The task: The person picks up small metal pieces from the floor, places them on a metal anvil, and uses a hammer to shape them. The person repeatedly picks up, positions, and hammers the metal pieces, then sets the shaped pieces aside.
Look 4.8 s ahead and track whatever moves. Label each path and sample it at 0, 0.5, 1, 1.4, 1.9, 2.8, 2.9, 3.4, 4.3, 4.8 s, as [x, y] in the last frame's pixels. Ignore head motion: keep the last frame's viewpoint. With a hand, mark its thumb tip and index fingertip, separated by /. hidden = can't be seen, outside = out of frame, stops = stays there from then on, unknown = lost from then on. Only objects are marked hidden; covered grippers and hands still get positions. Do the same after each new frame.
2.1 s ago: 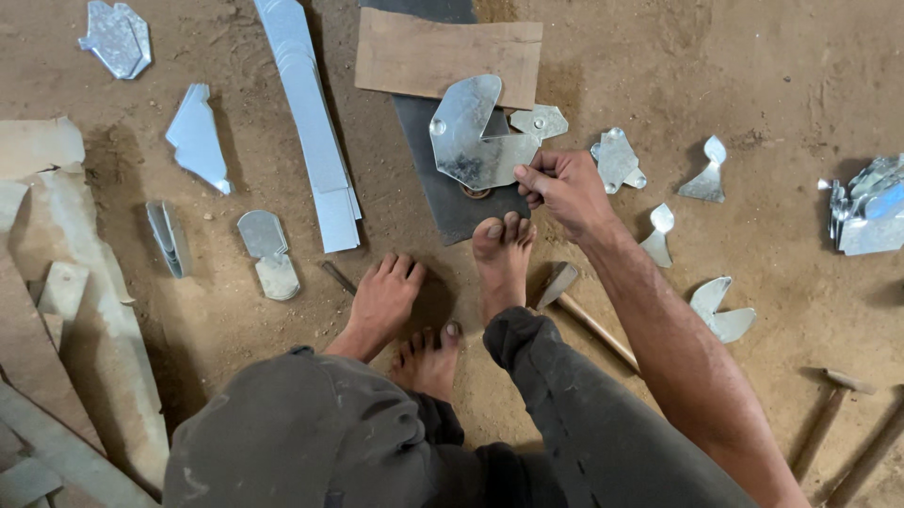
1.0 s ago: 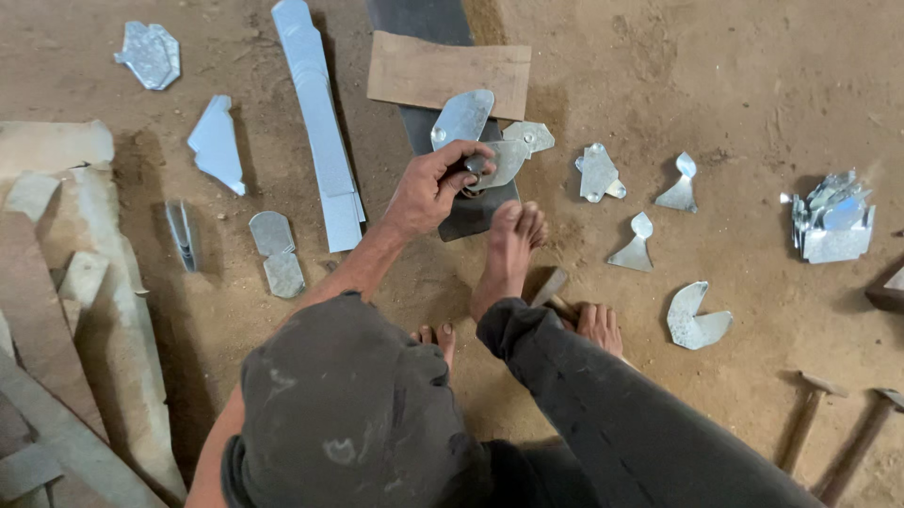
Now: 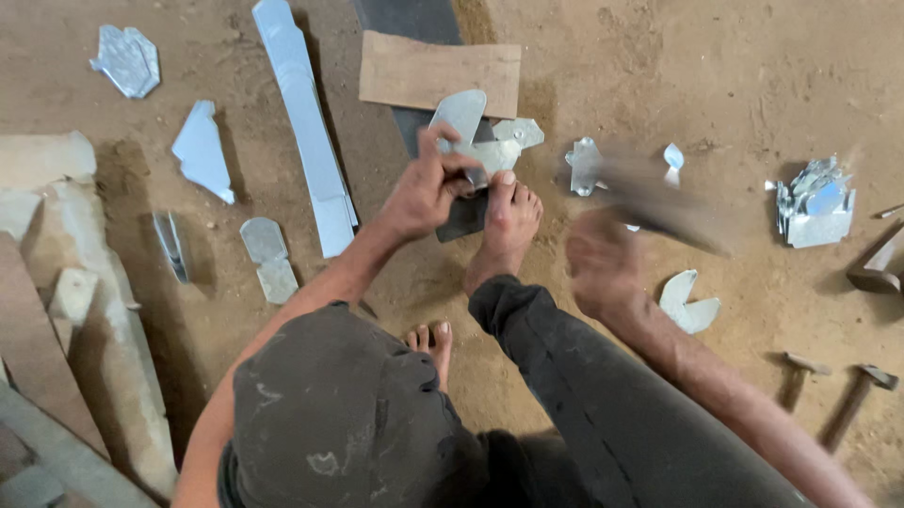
notched metal plate with dimples: [469, 138] [469, 138] [469, 138] [469, 138] [469, 138] [469, 138] [469, 138] [464, 132] [491, 144] [489, 139]
short metal punch: [475, 178] [474, 178] [472, 173] [470, 170] [479, 184] [418, 271] [416, 282] [387, 320] [387, 320] [395, 311]
wooden-handled hammer: [636, 219] [547, 197] [519, 202] [661, 236] [585, 236] [560, 305] stops
left hand: [461, 179]/[451, 132] [460, 181]/[455, 139] [461, 183]/[455, 142] [460, 180]/[445, 147] [456, 189]/[446, 138] [426, 273]/[428, 256] [424, 281]/[419, 255] [437, 165]/[447, 134] [402, 282]/[404, 261] [394, 323]/[398, 306]
right hand: [505, 191]/[503, 190] [539, 225]/[540, 230] [498, 191]/[485, 210] [558, 243]/[577, 257] [554, 271]/[570, 266] [566, 263]/[576, 240] [553, 206]/[564, 186] [484, 184]/[499, 155] [515, 178]/[512, 179] [511, 175]/[510, 173]

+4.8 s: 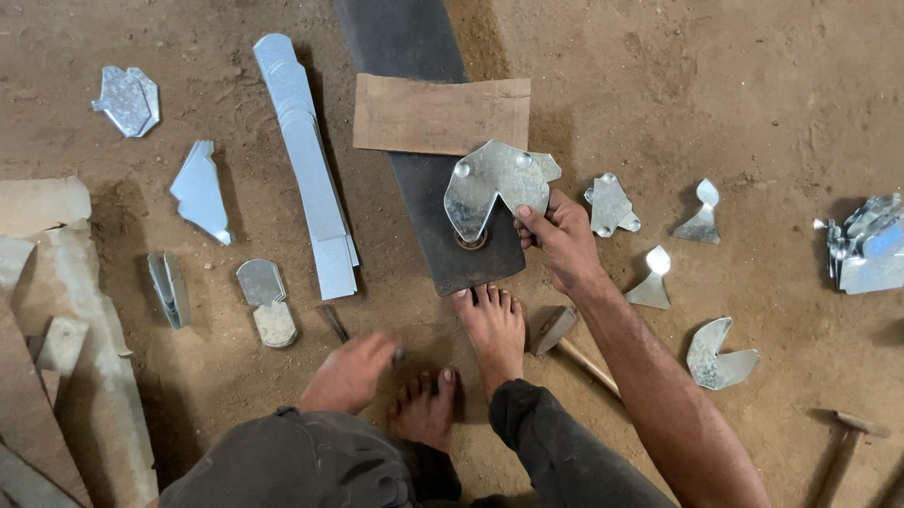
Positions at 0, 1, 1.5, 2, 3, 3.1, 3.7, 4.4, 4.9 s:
notched metal plate with dimples: [494, 181] [505, 171] [505, 171] [505, 171] [505, 171] [505, 171] [505, 171] [532, 177] [509, 182]
short metal punch: [394, 354] [474, 216] [485, 221] [482, 217] [486, 219] [469, 214] [460, 180] [413, 349] [404, 335]
wooden-handled hammer: [575, 351] [580, 354] [585, 232] [718, 300] [661, 299] [527, 238] [511, 240] [608, 359] [608, 359]
left hand: [394, 365]/[400, 344] [469, 222]/[490, 200] [470, 216]/[468, 182] [465, 216]/[462, 179] [466, 208]/[471, 179] [469, 203]/[462, 171] [455, 186]/[429, 160] [413, 364]/[423, 346] [410, 344]/[414, 325]
right hand: [522, 212]/[521, 209] [539, 304]/[572, 270] [555, 248]/[557, 238] [607, 275]/[612, 270] [600, 305]/[582, 292] [556, 295]/[574, 295] [532, 280]/[556, 274] [501, 186]/[506, 163] [493, 204]/[474, 171]

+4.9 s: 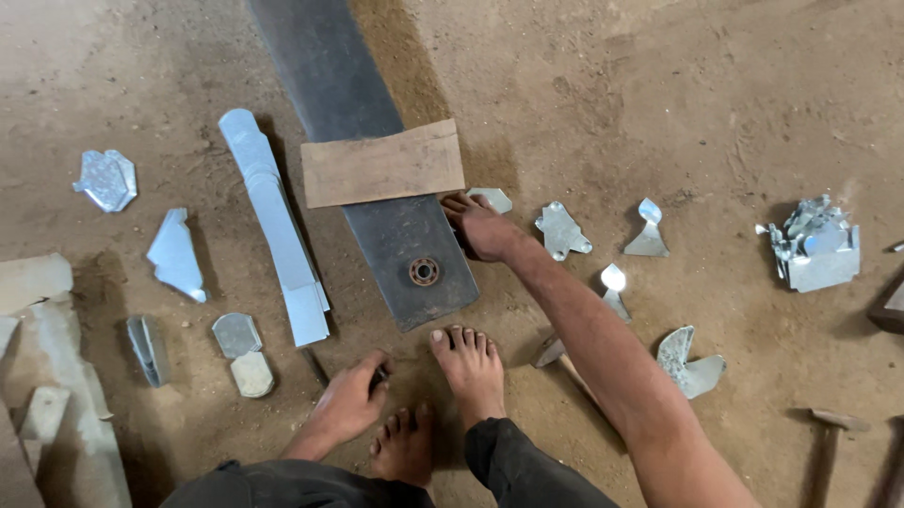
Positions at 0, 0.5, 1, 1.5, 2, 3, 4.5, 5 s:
notched metal plate with dimples: [463, 223] [486, 220] [509, 176] [588, 156] stops
plain notched metal plate: [688, 367] [688, 367] [688, 367] [688, 367] [682, 370] [390, 256] [397, 192] [397, 191]
short metal punch: [377, 377] [365, 366] [353, 356] stops
wooden-handled hammer: [568, 370] [568, 370] [568, 370] [568, 370] [568, 370] [568, 370] [568, 370] [547, 332]
left hand: [384, 385]/[387, 366] [378, 311]/[325, 267] [408, 239]/[386, 182] [382, 248]/[380, 197] [422, 301]/[433, 272] [415, 292]/[385, 219] [377, 218]/[394, 155] [382, 216]/[397, 151]
right hand: [456, 242]/[435, 214] [519, 217]/[510, 199] [537, 185]/[548, 163] [705, 212]/[730, 194] [683, 366]/[702, 364] [402, 314]/[387, 212] [457, 254]/[452, 204] [569, 356]/[573, 345]

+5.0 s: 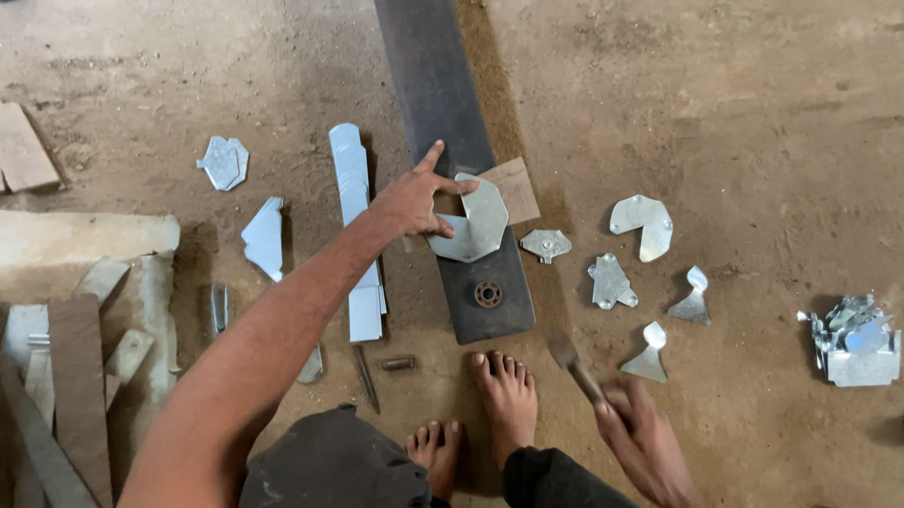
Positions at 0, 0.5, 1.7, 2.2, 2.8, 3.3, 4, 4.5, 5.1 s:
plain notched metal plate: [477, 222] [472, 222] [486, 217] [494, 281] [499, 292] stops
wooden-handled hammer: [585, 381] [491, 231] [591, 436] stops
left hand: [450, 242]/[476, 187] [446, 238]/[475, 184] [469, 262]/[470, 184] [468, 306]/[446, 248] [448, 295]/[465, 275] [443, 302]/[468, 283] stops
right hand: [604, 409]/[609, 399] [514, 259]/[528, 272] [505, 231]/[511, 227] [526, 282]/[533, 281] [534, 298]/[533, 288] stops

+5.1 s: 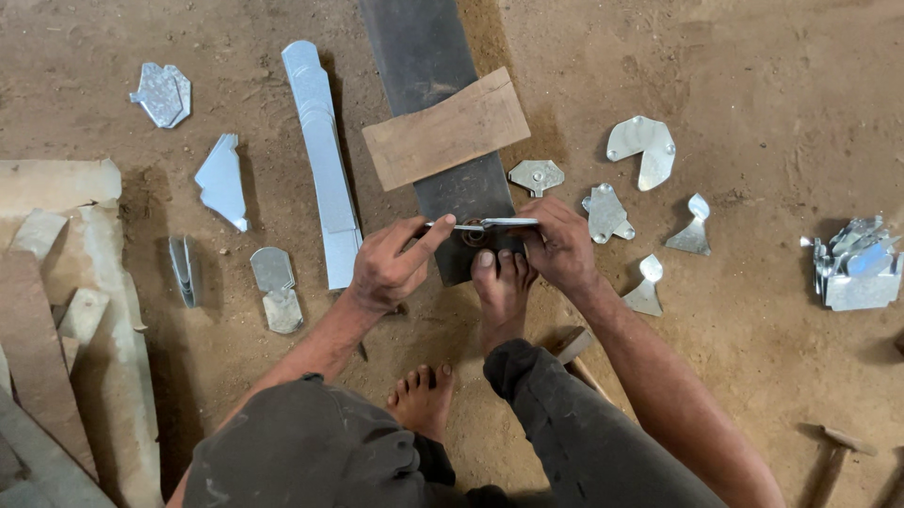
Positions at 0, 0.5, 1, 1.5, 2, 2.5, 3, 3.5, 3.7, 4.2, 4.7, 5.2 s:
plain notched metal plate: [486, 224] [483, 194] [481, 195] [482, 196] [491, 190] stops
short metal punch: [383, 308] [383, 308] [385, 303] [386, 299] [472, 211] [475, 214] [480, 207] [481, 210] [481, 220] [478, 213] [474, 227] [473, 210]
wooden-handled hammer: [583, 368] [583, 368] [583, 368] [583, 368] [583, 368] [583, 368] [592, 345] [586, 351] [603, 353] [549, 188] [549, 255] [621, 240]
left hand: [421, 241]/[451, 217] [440, 208]/[447, 180] [395, 323]/[395, 293] [384, 313]/[384, 295] [469, 224]/[485, 202] [470, 226]/[484, 207] [472, 215]/[487, 195] [472, 215]/[488, 195] [472, 220]/[488, 200] [466, 211]/[455, 182] stops
right hand: [522, 230]/[517, 224] [506, 216]/[517, 225] [502, 219]/[514, 228] [505, 220]/[514, 229] [502, 221]/[512, 229] [501, 219]/[512, 227] [507, 293]/[512, 247] [509, 236]/[511, 231] [517, 244]/[521, 230] [572, 268]/[581, 262] [575, 281]/[578, 285] [599, 282]/[599, 285]

